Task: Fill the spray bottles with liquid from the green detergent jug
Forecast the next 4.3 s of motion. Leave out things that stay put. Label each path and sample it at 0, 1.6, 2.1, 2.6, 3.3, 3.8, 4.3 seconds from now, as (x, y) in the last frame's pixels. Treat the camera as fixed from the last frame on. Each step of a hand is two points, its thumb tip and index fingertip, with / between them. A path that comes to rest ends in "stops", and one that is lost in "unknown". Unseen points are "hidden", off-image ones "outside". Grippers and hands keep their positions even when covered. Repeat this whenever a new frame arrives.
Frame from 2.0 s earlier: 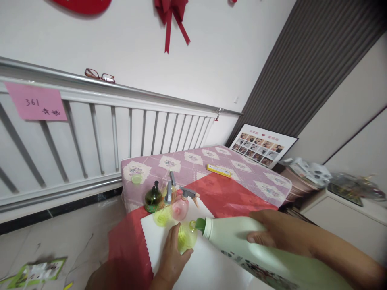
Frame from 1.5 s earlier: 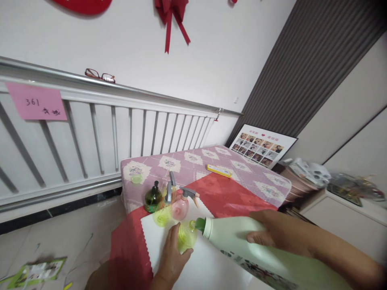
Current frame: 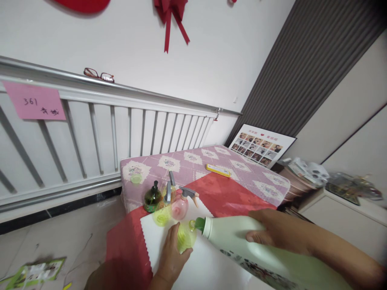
light green detergent jug: (265, 252) (265, 253) (265, 253) (265, 253) (265, 254) (275, 253) (285, 253)

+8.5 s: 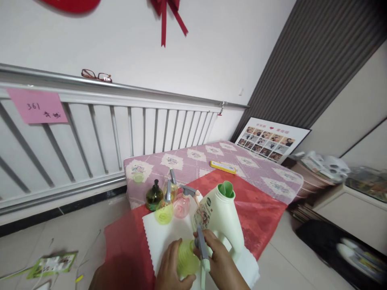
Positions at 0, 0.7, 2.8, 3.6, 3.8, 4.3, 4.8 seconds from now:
yellow ribbed spray bottle: (187, 259) (187, 258) (187, 265) (192, 268) (193, 269) (190, 268) (189, 265)
gray and pale green spray head: (203, 246) (205, 250) (190, 249) (199, 250) (200, 251) (194, 247) (195, 250)
left hand: (185, 277)/(178, 241) (186, 277)/(180, 240) (172, 264)/(163, 239) (190, 250)/(200, 245) (192, 248)/(202, 247) (188, 247)/(193, 237) (191, 264)/(190, 246)
right hand: (193, 245)/(191, 240) (196, 254)/(191, 235) (188, 252)/(193, 245) (191, 262)/(192, 239) (195, 263)/(191, 237) (192, 261)/(194, 251) (188, 259)/(197, 253)

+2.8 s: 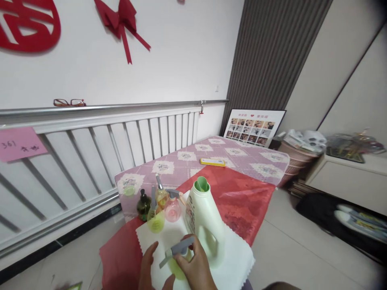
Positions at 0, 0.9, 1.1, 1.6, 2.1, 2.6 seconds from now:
left hand: (163, 268)/(153, 245) (174, 249)/(183, 242) (175, 247)/(185, 243) (170, 246)/(173, 235) (180, 263)/(179, 246) (185, 256)/(179, 249)
right hand: (176, 252)/(181, 244) (180, 261)/(180, 238) (183, 261)/(177, 237) (180, 260)/(181, 249) (175, 259)/(184, 251) (179, 259)/(183, 252)

